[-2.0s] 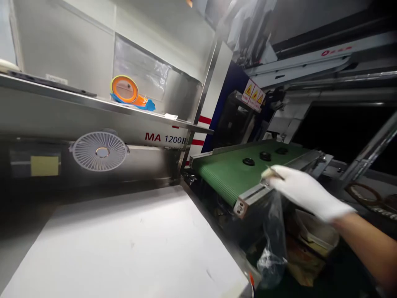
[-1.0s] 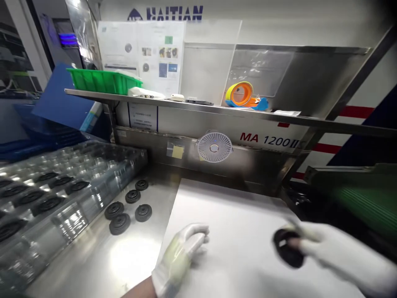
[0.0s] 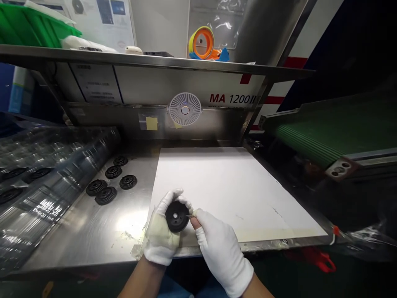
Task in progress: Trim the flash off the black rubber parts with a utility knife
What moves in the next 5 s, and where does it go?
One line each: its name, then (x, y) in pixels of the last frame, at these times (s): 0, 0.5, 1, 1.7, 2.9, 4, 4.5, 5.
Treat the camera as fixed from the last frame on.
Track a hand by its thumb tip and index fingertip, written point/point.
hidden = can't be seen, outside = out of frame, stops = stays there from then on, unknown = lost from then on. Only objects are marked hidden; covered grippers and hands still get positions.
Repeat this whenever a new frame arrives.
utility knife: (192, 216) (184, 222) (187, 219) (186, 222) (189, 222) (185, 225) (189, 224) (189, 222)
right hand: (195, 219)/(197, 230) (188, 224)/(189, 235) (190, 222)/(190, 229) (190, 224)/(190, 232) (192, 226)/(191, 232) (191, 228)/(189, 237) stops

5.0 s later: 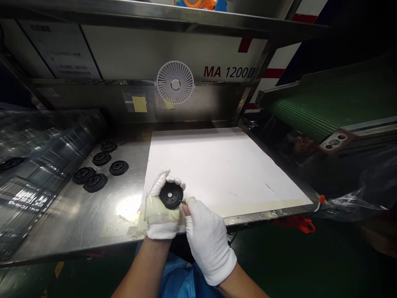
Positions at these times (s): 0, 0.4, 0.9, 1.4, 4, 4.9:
utility knife: (184, 202) (186, 201) (183, 204) (180, 206) (259, 230) (220, 215)
black round rubber part: (171, 195) (173, 196) (172, 198) (171, 197) (171, 208) (168, 208)
left hand: (167, 176)/(166, 171) (169, 180)/(173, 170) (169, 183)/(175, 170) (169, 181)/(174, 169) (172, 192)/(170, 182) (155, 194)/(163, 180)
right hand: (187, 207)/(186, 214) (189, 206)/(188, 213) (188, 207)/(187, 214) (185, 210)/(185, 218) (267, 227)/(247, 210) (189, 204)/(187, 205)

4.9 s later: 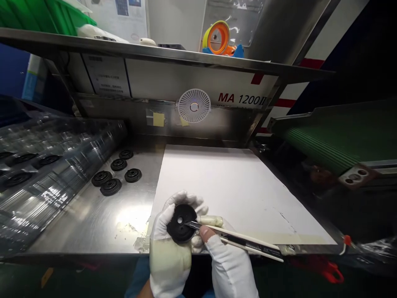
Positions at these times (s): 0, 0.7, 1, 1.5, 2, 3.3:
left hand: (171, 206)/(179, 194) (194, 227)/(180, 197) (194, 219)/(182, 198) (177, 206)/(185, 203) (176, 204)/(181, 203) unknown
right hand: (203, 221)/(200, 223) (203, 222)/(200, 221) (201, 225)/(199, 221) (201, 223)/(198, 225) (199, 225)/(196, 225) (211, 229)/(209, 228)

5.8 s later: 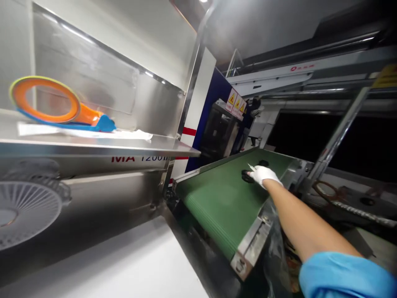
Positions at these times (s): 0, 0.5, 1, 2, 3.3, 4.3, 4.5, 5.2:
utility knife: (252, 168) (252, 162) outside hidden hidden hidden hidden hidden
black round rubber part: (247, 175) (229, 224) outside hidden hidden hidden hidden hidden
right hand: (247, 171)/(253, 171) (253, 168)/(255, 169) outside unknown

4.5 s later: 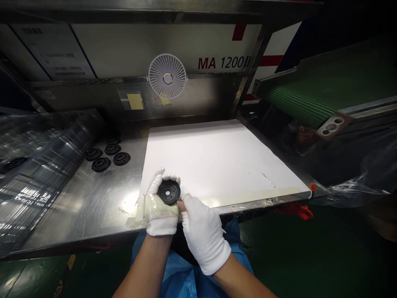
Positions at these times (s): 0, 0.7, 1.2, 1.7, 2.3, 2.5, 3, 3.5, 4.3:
utility knife: (180, 199) (177, 204) (181, 202) (184, 200) (183, 201) (179, 204) (181, 203) (183, 201) (191, 199)
left hand: (163, 176)/(162, 171) (166, 175)/(165, 170) (166, 175)/(166, 170) (168, 176)/(169, 171) (166, 179)/(170, 171) (164, 176)/(165, 172) (165, 176)/(167, 172) (166, 181)/(170, 172) (160, 176)/(160, 172)
right hand: (182, 204)/(182, 211) (182, 206)/(183, 214) (184, 205)/(184, 213) (188, 203)/(188, 209) (186, 206)/(186, 212) (182, 208)/(183, 217) (186, 206)/(185, 212) (186, 205)/(186, 212) (192, 200)/(192, 214)

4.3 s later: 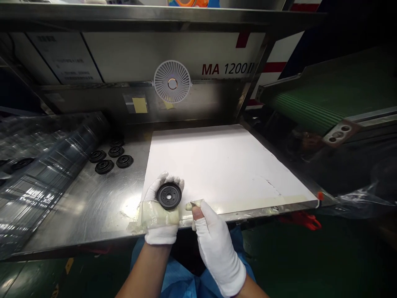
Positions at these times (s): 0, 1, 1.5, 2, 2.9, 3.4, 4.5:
utility knife: (194, 205) outside outside (246, 153) (221, 162) (198, 177) (183, 174)
black round rubber part: (169, 196) hidden hidden hidden (62, 217) hidden (115, 193)
black round rubber part: hidden outside outside (246, 166) (207, 182) (204, 177) (204, 177)
right hand: (195, 206)/(194, 221) outside/(396, 110) outside (245, 157)/(251, 161) (206, 163)/(206, 161) (184, 176)/(183, 177) (160, 182)/(167, 169)

